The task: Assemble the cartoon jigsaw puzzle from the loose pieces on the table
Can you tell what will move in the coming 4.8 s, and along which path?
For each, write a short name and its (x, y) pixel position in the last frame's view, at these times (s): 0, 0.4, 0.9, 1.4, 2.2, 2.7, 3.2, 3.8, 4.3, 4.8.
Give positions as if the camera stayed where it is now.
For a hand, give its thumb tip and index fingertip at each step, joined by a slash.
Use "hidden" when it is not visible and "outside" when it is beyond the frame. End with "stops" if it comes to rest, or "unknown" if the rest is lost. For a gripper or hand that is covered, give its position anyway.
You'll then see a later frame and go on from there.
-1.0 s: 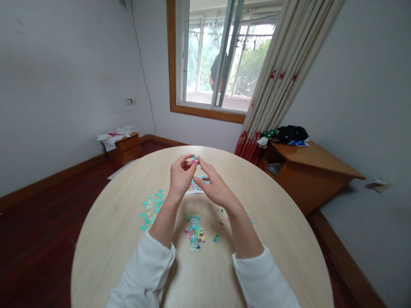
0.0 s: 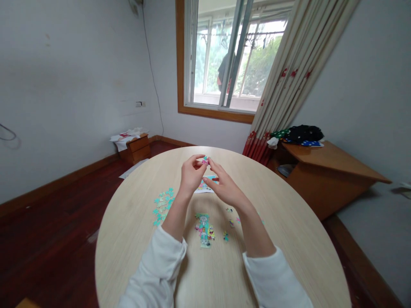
teal and pink puzzle piece: (205, 160) (207, 161) (203, 167) (195, 200) (191, 214) (189, 211) (187, 211) stops
left hand: (209, 163)/(207, 157) (210, 164)/(208, 159) (207, 172)/(204, 166) (197, 205)/(195, 200) (195, 220)/(191, 214) (191, 215)/(191, 210) (192, 214)/(185, 210) (189, 209)/(184, 208) (190, 210)/(185, 209) (191, 214)/(187, 207)
right hand: (202, 178)/(204, 155) (207, 173)/(204, 158) (210, 182)/(206, 181) (209, 215)/(202, 211) (205, 216)/(201, 215) (212, 215)/(207, 209) (212, 215)/(209, 210) (212, 214)/(213, 219) (215, 213)/(211, 207) (212, 213)/(208, 210)

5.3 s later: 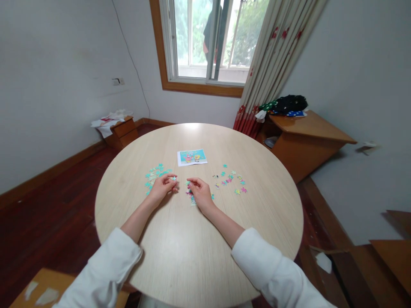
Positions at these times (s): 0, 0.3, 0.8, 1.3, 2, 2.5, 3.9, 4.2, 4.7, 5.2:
teal and green puzzle piece: (189, 183) (197, 181) (216, 178) (221, 182) hidden hidden (221, 189) (221, 189) (218, 190) (218, 189)
right hand: (187, 183)/(187, 181) (195, 181)/(194, 177) (217, 175)/(217, 171) (221, 180)/(222, 177) (220, 187)/(217, 188) (219, 195)/(217, 191) (223, 188)/(216, 187) (222, 190)/(215, 185) stops

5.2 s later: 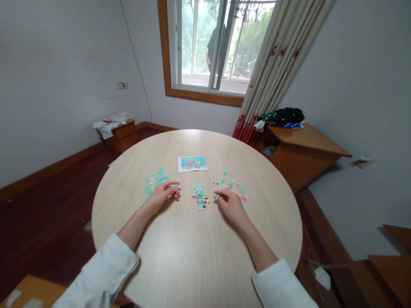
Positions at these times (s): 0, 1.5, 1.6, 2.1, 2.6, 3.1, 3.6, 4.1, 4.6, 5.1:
teal and green puzzle piece: (217, 197) (214, 198) (214, 198) (216, 199) (201, 187) (196, 187) stops
right hand: (219, 198)/(212, 194) (214, 196)/(210, 197) (214, 196)/(210, 197) (212, 199)/(213, 201) (200, 188)/(199, 185) (197, 187)/(194, 185) (195, 189)/(193, 189) stops

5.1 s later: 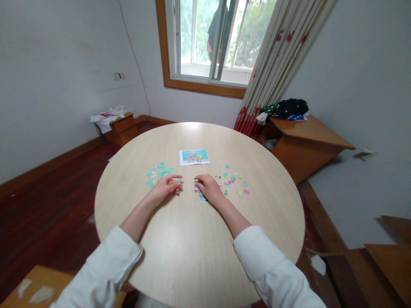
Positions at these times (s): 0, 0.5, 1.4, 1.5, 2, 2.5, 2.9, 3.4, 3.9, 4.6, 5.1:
right hand: (196, 184)/(193, 181) (196, 184)/(192, 177) (196, 187)/(196, 186) (197, 187)/(196, 186) (203, 185)/(196, 186) (203, 186)/(194, 188) (203, 186)/(195, 189) (203, 185)/(195, 189) (202, 186)/(194, 190) (231, 178)/(227, 179) (231, 181)/(229, 181)

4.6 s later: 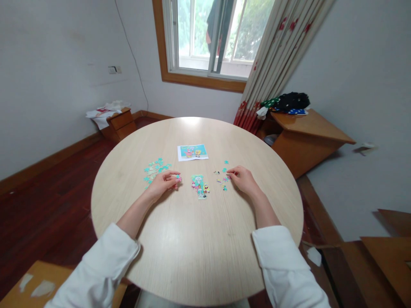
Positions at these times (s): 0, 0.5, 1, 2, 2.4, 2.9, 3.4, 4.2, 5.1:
teal and pink puzzle piece: (179, 179) (179, 179) (179, 178) (179, 182) (180, 183) (186, 185) (191, 185) stops
left hand: (182, 181)/(180, 176) (181, 181)/(179, 174) (180, 180)/(180, 175) (181, 181)/(180, 179) (181, 182)/(180, 180) (185, 185)/(185, 184) (188, 187)/(191, 185) stops

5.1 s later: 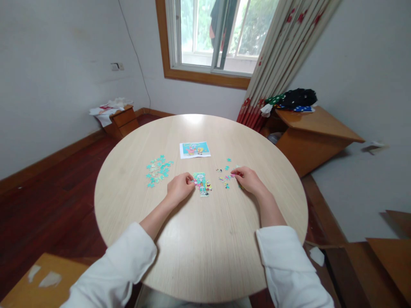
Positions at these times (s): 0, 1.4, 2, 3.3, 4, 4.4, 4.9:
right hand: (234, 175)/(230, 175) (233, 175)/(230, 175) (234, 175)/(230, 175) (202, 187)/(200, 184) stops

